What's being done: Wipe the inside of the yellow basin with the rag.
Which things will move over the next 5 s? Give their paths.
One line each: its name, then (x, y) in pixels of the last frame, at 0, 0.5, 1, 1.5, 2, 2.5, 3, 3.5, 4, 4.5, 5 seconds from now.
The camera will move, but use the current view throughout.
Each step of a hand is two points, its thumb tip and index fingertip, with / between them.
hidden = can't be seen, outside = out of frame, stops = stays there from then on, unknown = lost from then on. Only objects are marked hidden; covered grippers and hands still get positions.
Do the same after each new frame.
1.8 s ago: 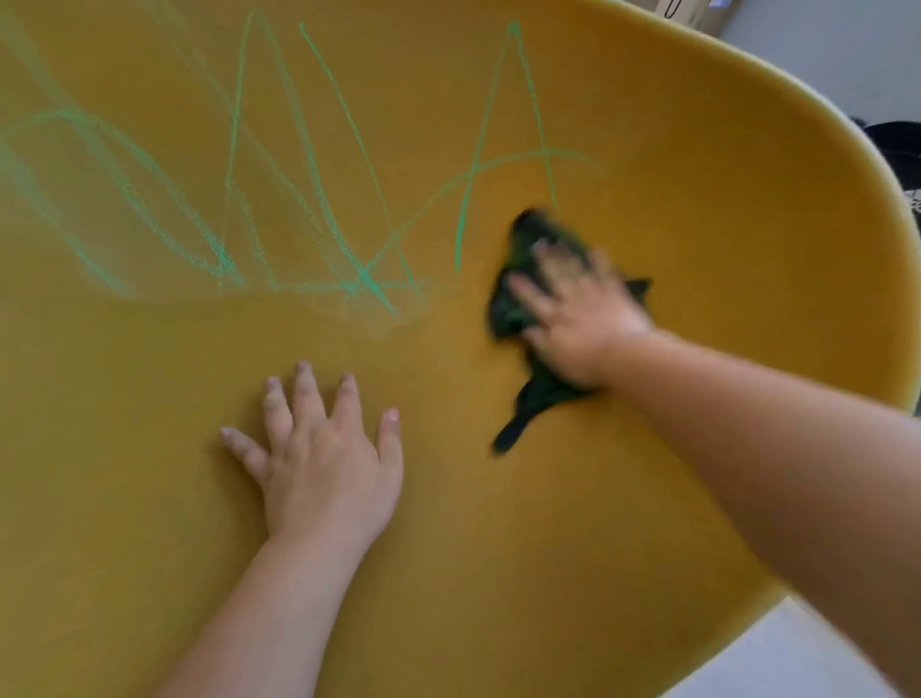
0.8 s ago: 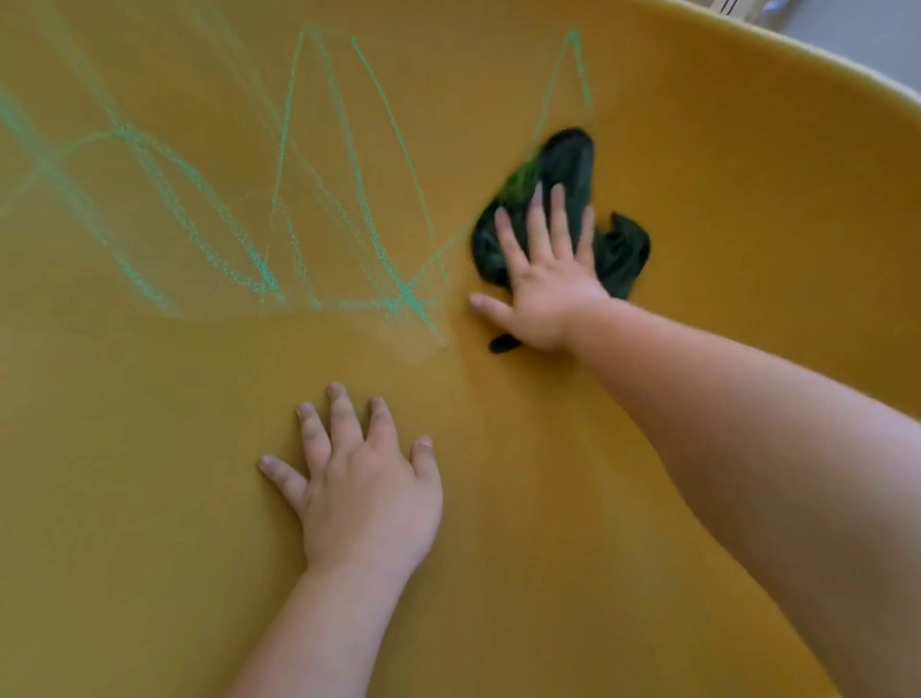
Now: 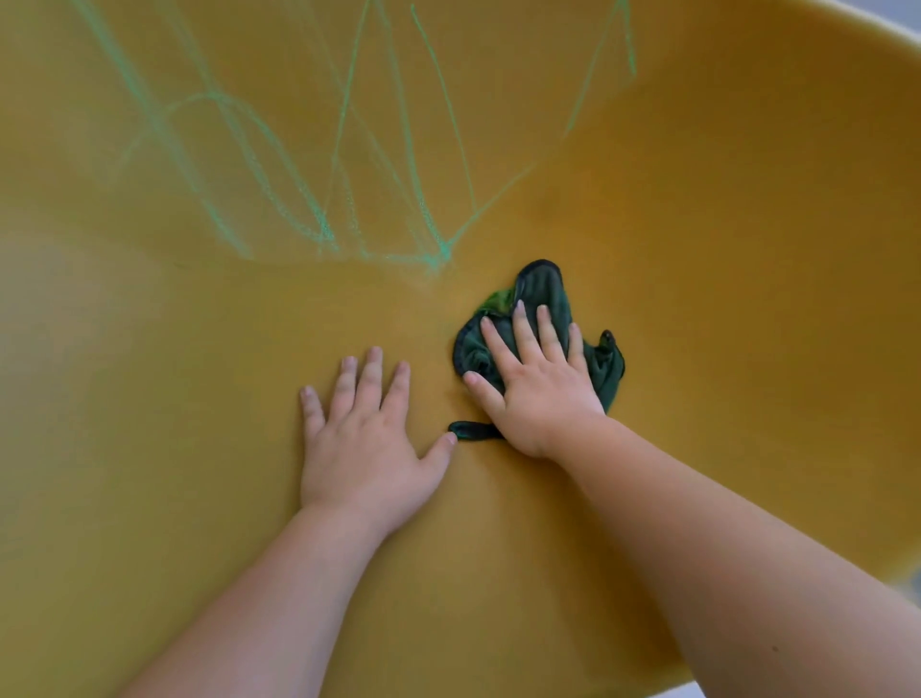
dark green rag: (532, 343) (545, 418) (739, 230) (530, 347) (503, 288) (632, 133) (675, 160) (458, 308) (607, 118) (606, 361) (448, 549)
left hand: (454, 424)/(400, 352) (431, 460)/(401, 407) (416, 413)/(371, 352) (414, 419)/(367, 359) (414, 423)/(368, 359) (400, 421)/(365, 356) (386, 405)/(356, 342) (377, 409)/(358, 358) (373, 404)/(359, 351) (366, 398)/(352, 345) (390, 424)/(393, 369)
right hand: (468, 370)/(487, 314) (491, 417)/(524, 354) (653, 246)/(740, 156) (481, 378)/(474, 313) (440, 338)/(483, 244) (543, 219)/(593, 89) (608, 229)/(658, 99) (416, 354)/(432, 271) (524, 169)/(605, 48) (564, 387)/(591, 302) (414, 596)/(436, 492)

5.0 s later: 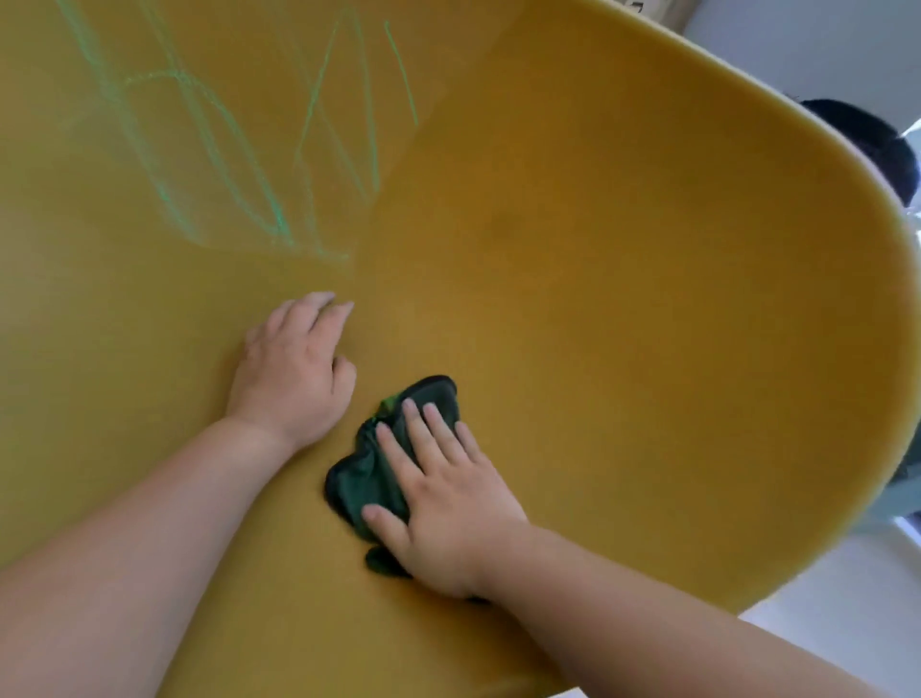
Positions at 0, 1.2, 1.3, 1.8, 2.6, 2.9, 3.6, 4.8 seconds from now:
dark green rag: (396, 463) (459, 279) (371, 307) (496, 118) (408, 62) (326, 284) (280, 261) (401, 249)
left hand: (339, 361)/(339, 317) (220, 330)/(176, 301) (220, 322)/(184, 286) (262, 339)/(213, 280) (278, 316)/(211, 256) (258, 310)/(189, 257) (217, 303)/(191, 303) (197, 300)/(191, 291)
right hand: (368, 502)/(384, 420) (411, 282)/(453, 230) (323, 325)/(341, 264) (446, 126)/(497, 46) (338, 90)/outside (276, 330)/(256, 267) (239, 289)/(222, 223) (358, 269)/(391, 207)

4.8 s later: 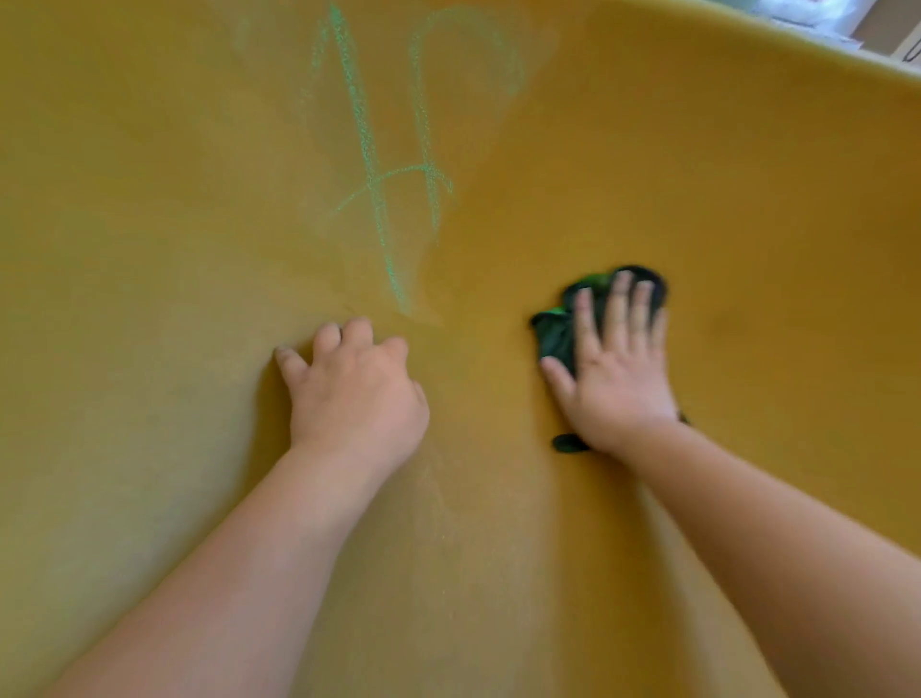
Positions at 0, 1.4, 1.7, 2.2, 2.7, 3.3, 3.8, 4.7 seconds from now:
dark green rag: (597, 338) (566, 247) (369, 328) (538, 72) (482, 130) (495, 196) (444, 324) (427, 328)
left hand: (404, 372)/(396, 359) (273, 418)/(257, 389) (283, 394)/(269, 373) (365, 339)/(309, 245) (369, 338)/(307, 243) (368, 336)/(301, 243) (373, 343)/(308, 248) (69, 92)/outside
right hand: (549, 354)/(591, 292) (513, 225)/(564, 176) (337, 348)/(320, 291) (486, 62)/outside (451, 127)/(476, 22) (458, 190)/(474, 104) (390, 336)/(392, 274) (313, 303)/(400, 228)

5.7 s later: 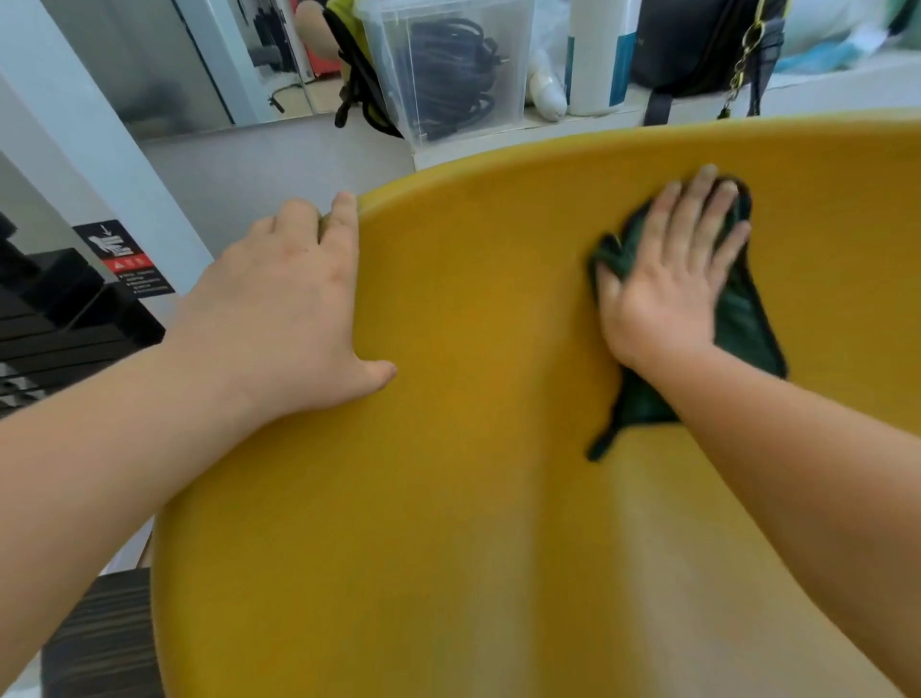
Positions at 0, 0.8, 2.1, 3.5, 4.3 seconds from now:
dark green rag: (691, 302) (569, 308) (800, 488) (176, 651) (493, 305)
left hand: (406, 365)/(355, 183) (415, 384)/(343, 191) (346, 423)/(251, 259) outside/(160, 447) (41, 503)/(131, 468)
right hand: (607, 258)/(685, 187) (474, 297)/(516, 210) (656, 430)/(705, 372) (207, 424)/(316, 364) (487, 181)/(508, 199)

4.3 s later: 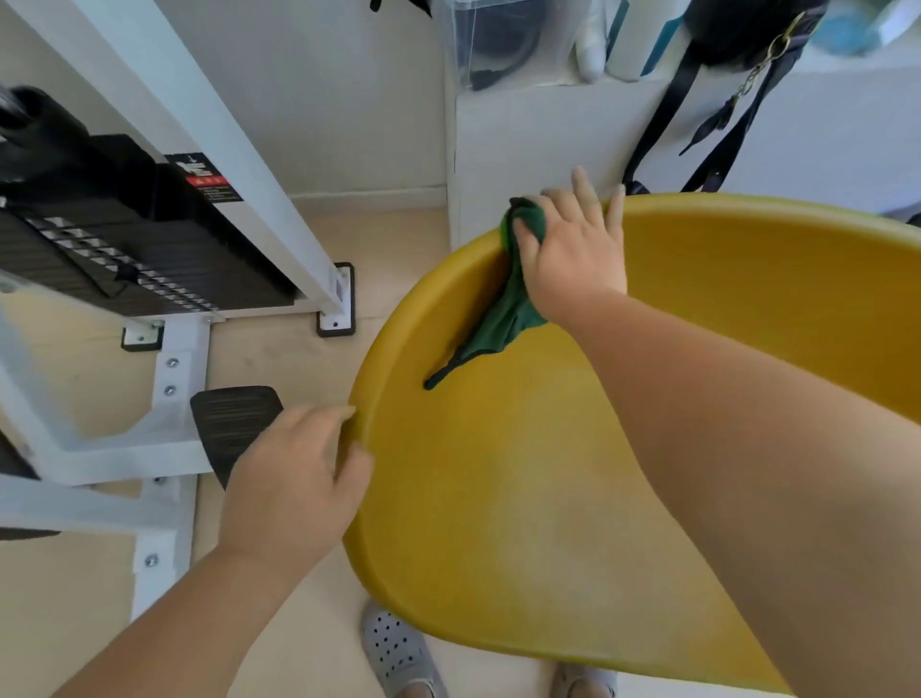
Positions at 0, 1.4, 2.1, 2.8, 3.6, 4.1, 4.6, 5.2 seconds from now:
dark green rag: (511, 295) (864, 298) outside outside outside (659, 264) (626, 332) (538, 401)
yellow plastic basin: (669, 446) (669, 446) (669, 446) (669, 446) (669, 446) (669, 446) (669, 446) (654, 513)
left hand: (359, 436)/(354, 405) (809, 292)/(832, 186) outside outside (816, 328)/(858, 224) (529, 323)/(507, 211) (452, 356)/(438, 272) (341, 479)/(364, 416)
right hand: (523, 218)/(534, 202) outside outside outside outside (643, 236)/(623, 214) (638, 299)/(638, 274) (552, 294)/(626, 319)

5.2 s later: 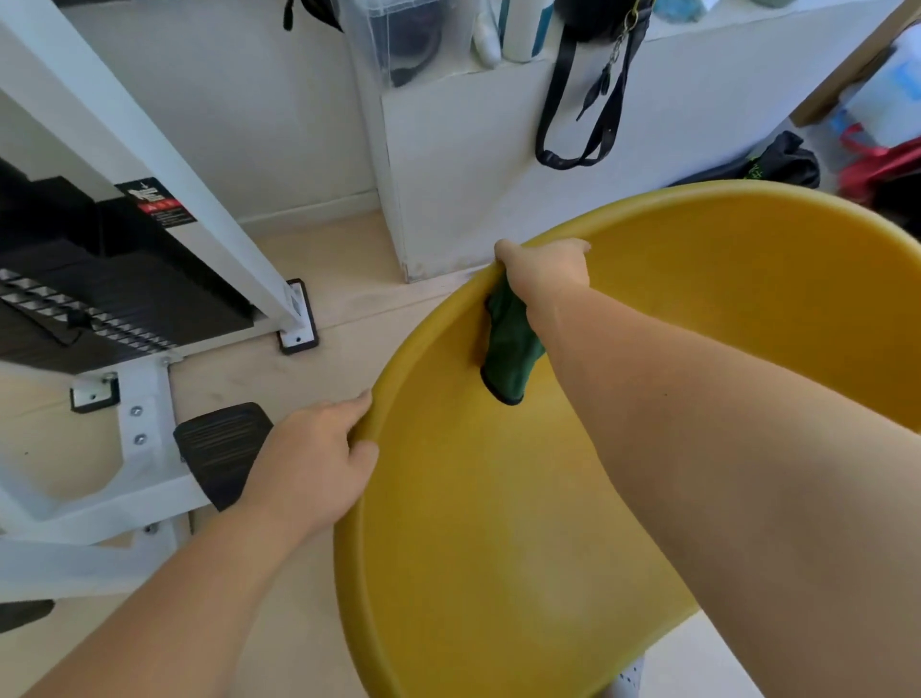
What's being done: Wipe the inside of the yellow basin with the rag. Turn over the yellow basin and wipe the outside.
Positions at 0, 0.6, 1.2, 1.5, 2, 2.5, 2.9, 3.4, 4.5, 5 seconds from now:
dark green rag: (511, 338) (528, 357) (587, 444) (654, 590) (787, 600) (787, 394) (829, 344) (697, 576) (437, 531) (397, 517)
yellow plastic basin: (626, 425) (622, 436) (687, 403) (698, 443) (682, 431) (561, 335) (561, 303) (598, 313) (549, 377) (549, 377)
left hand: (365, 426)/(370, 373) (408, 450)/(394, 379) (604, 671)/(599, 613) (553, 486)/(573, 379) (570, 600)/(508, 533) (597, 535)/(538, 529) (634, 496)/(585, 477) (610, 510)/(586, 469) (417, 492)/(426, 493) (374, 487)/(369, 486)
right hand: (504, 242)/(567, 255) (511, 266)/(547, 273) (514, 403)/(542, 356) (644, 625)/(586, 509) (743, 686)/(650, 604) (767, 458)/(714, 450) (791, 416)/(755, 387) (650, 581)/(670, 553) (441, 515)/(433, 507) (406, 518)/(397, 490)

